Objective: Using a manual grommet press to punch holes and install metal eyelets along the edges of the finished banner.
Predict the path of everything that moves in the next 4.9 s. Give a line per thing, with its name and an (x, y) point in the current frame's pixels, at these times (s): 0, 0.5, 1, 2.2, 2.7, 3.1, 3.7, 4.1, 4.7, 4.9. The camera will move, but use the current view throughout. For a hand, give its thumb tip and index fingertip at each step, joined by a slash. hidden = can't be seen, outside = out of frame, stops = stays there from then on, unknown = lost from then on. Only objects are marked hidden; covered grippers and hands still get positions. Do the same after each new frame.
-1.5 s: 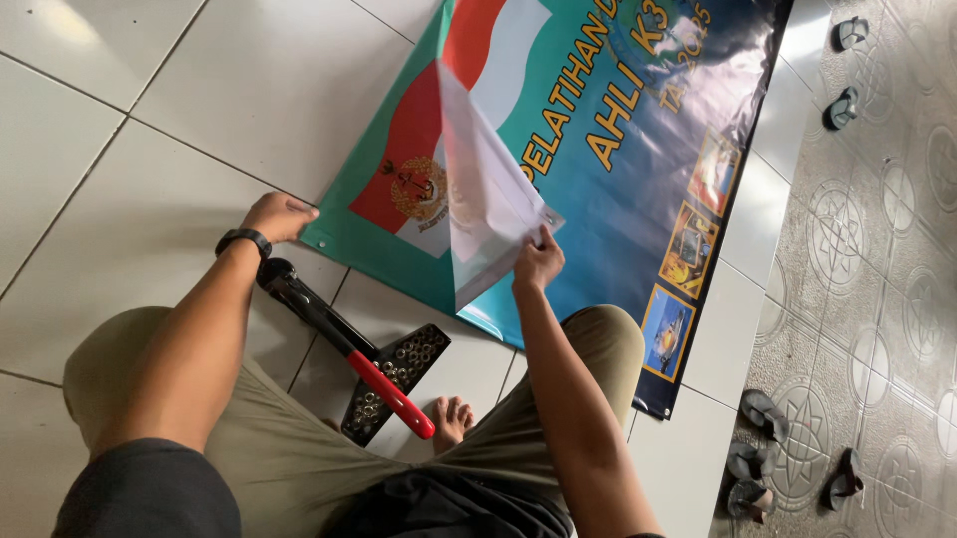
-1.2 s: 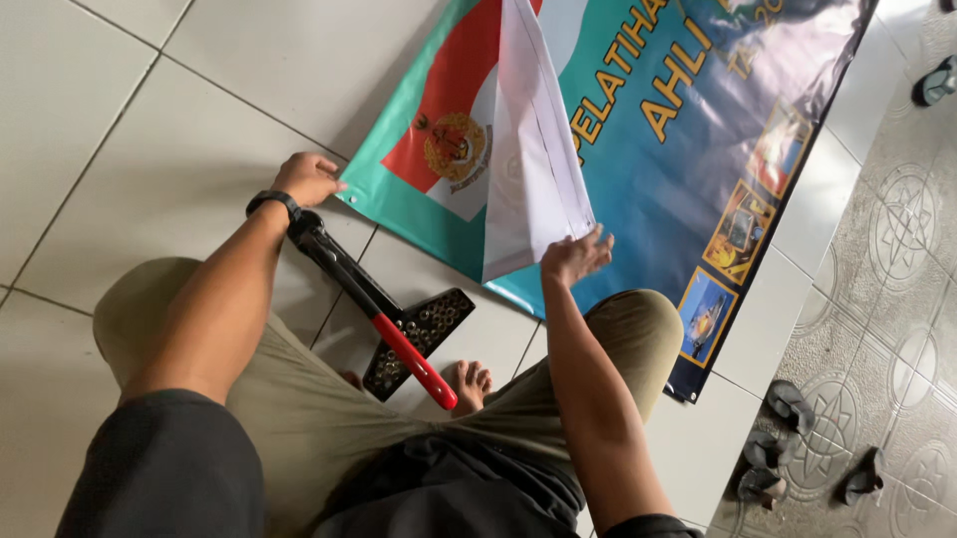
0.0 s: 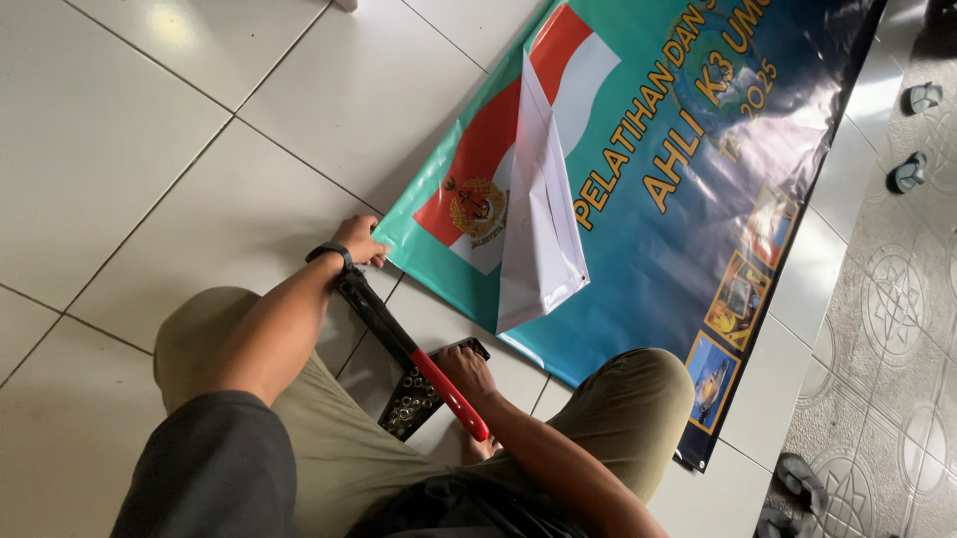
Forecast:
black grommet press with red handle: (389, 332) (389, 332) (389, 332) (389, 332) (389, 332) (389, 332) (353, 318) (364, 300) (351, 272) (354, 265)
left hand: (395, 261)/(388, 245) (371, 260)/(372, 240) (346, 218)/(346, 226) (339, 289)/(335, 283) (323, 285)/(325, 286) (339, 248)/(341, 248) (388, 244)/(381, 244) (392, 240)/(386, 239) (377, 234)/(382, 242) (372, 236)/(378, 245)
right hand: (443, 370)/(445, 364) (447, 383)/(447, 374) (450, 384)/(452, 389) (377, 286)/(373, 286) (374, 289)/(367, 289) (383, 280)/(386, 282) (413, 389)/(397, 333) (425, 348)/(431, 302) (415, 311)/(416, 274) (418, 306)/(418, 268)

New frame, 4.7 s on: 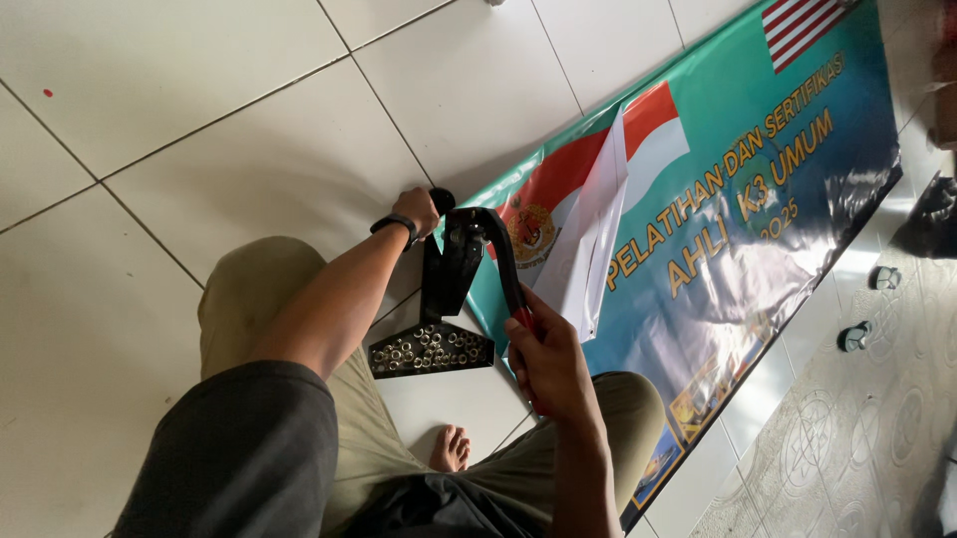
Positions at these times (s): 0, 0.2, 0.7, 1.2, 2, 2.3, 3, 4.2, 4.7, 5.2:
black grommet press with red handle: (452, 269) (455, 264) (459, 257) (459, 259) (455, 261) (455, 262) (457, 258) (462, 263) (470, 281) (475, 281)
left hand: (440, 225)/(440, 233) (434, 224)/(435, 235) (435, 223)/(441, 230) (437, 226)/(439, 229) (435, 220)/(440, 227) (433, 218)/(438, 228) (433, 222)/(440, 228) (503, 159)/(475, 202) (541, 205)/(488, 200) (535, 205)/(496, 199)
right hand: (508, 334)/(510, 294) (511, 329)/(513, 290) (516, 318)/(515, 290) (508, 319)/(519, 289) (482, 327)/(486, 324) (478, 325)/(481, 326) (484, 324)/(482, 325) (471, 322)/(481, 333) (451, 325)/(466, 333) (453, 317)/(464, 324)

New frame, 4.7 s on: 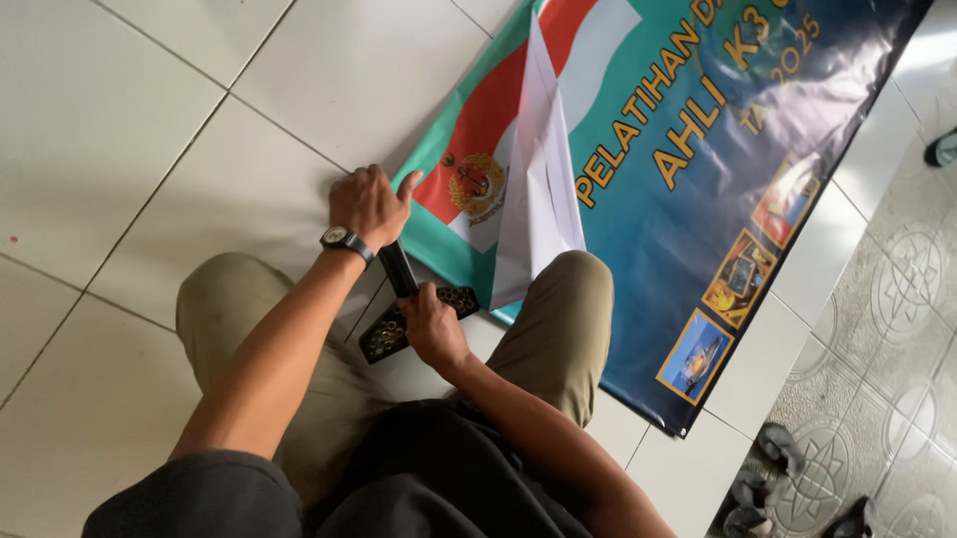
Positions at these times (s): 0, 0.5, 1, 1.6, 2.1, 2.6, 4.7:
teal and blue printed banner: (673, 172) (673, 172) (673, 172) (673, 172) (673, 172) (673, 172) (642, 226)
left hand: (421, 182)/(379, 193) (417, 184)/(382, 191) (402, 182)/(385, 205) (401, 189)/(384, 196) (419, 241)/(366, 242) (366, 211)/(375, 236) unknown
right hand: (400, 315)/(417, 317) (396, 308)/(411, 310) (394, 309)/(404, 303) (405, 316)/(409, 311) (397, 315)/(405, 312) (435, 352)/(423, 358) (573, 275)/(585, 272)

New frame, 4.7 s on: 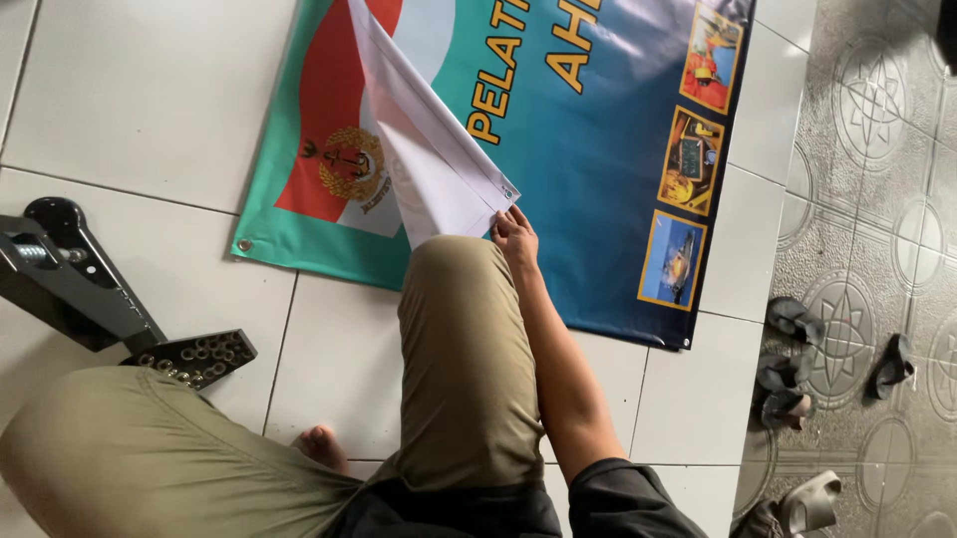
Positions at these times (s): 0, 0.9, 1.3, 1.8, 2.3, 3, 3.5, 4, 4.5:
black grommet press with red handle: hidden (76, 275) (111, 294) stops
teal and blue printed banner: (561, 134) (544, 116) (555, 117) (544, 140) (547, 155) (540, 156) (534, 154) stops
teal and blue printed banner: (333, 179) (333, 179) (333, 179) (348, 187) (372, 183) (371, 185) (368, 182) (366, 180) (359, 179)
right hand: (499, 213)/(514, 206) (424, 224)/(424, 216) (452, 219)/(448, 208) (412, 249)/(416, 245) (416, 262)/(419, 255) (418, 262)/(421, 253) (417, 263)/(420, 254) (412, 261)/(413, 250) (409, 267)/(409, 258)

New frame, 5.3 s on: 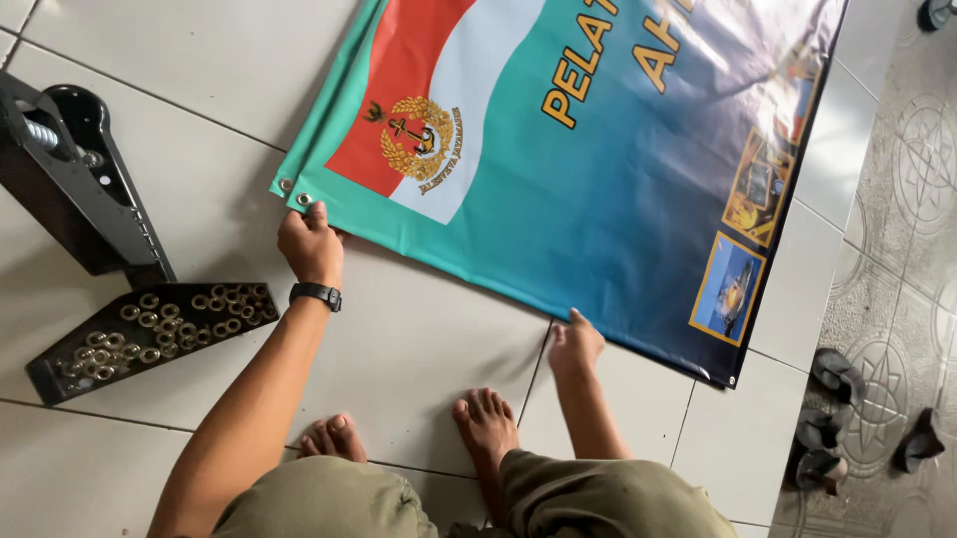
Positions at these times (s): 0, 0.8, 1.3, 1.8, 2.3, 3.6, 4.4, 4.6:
teal and blue printed banner: (583, 149) (577, 217) (602, 154) (616, 129) (611, 133) (600, 192) (565, 202) (581, 210)
left hand: (318, 206)/(320, 218) (478, 418)/(493, 430) (484, 382)/(489, 381) (286, 215)/(271, 211) (296, 221)/(284, 219) (427, 436)/(442, 435) (429, 440)/(424, 421) (320, 201)/(288, 207)
right hand: (574, 310)/(591, 335) (703, 379)/(714, 400) (740, 386)/(738, 387) (741, 387)/(742, 387) (743, 376)/(742, 372) (741, 367)/(746, 372) (736, 368)/(742, 374) (736, 373)/(742, 380)

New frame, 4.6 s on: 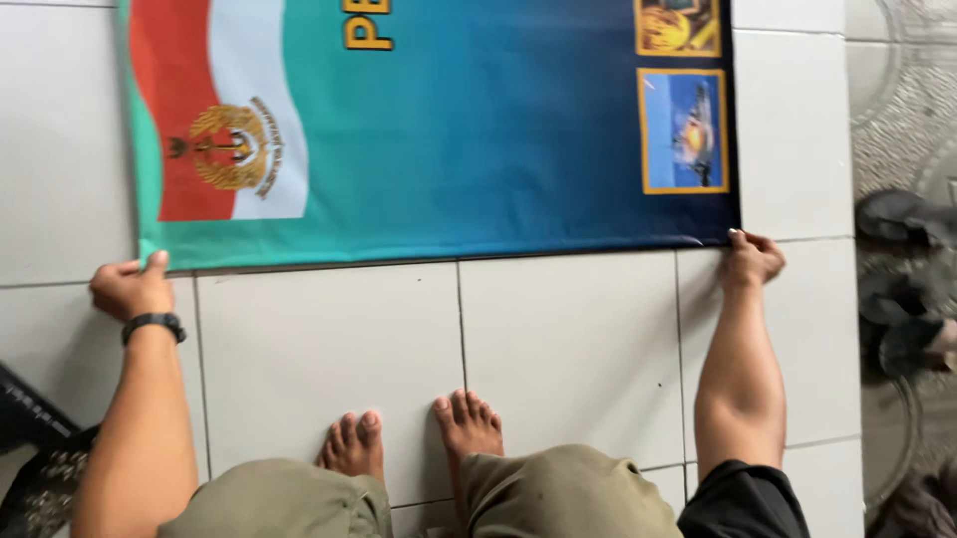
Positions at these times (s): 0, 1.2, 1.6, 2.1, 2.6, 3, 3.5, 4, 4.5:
teal and blue printed banner: (434, 127) (433, 83) (441, 77) (441, 73) (437, 79) (437, 84) (427, 76) (440, 75) (421, 71)
left hand: (169, 237)/(141, 256) (159, 251)/(143, 262) (179, 250)/(160, 263) (178, 261)/(165, 273) (180, 257)/(165, 271) (179, 259)/(174, 268) (184, 254)/(177, 265) (184, 254)/(173, 263) (162, 258)/(136, 245)
right hand: (737, 227)/(748, 232) (738, 256)/(745, 257) (750, 252)/(759, 249) (746, 253)/(753, 257) (748, 247)/(756, 251) (751, 250)/(759, 252) (755, 244)/(762, 248) (682, 234)/(711, 227) (272, 268)/(223, 240)

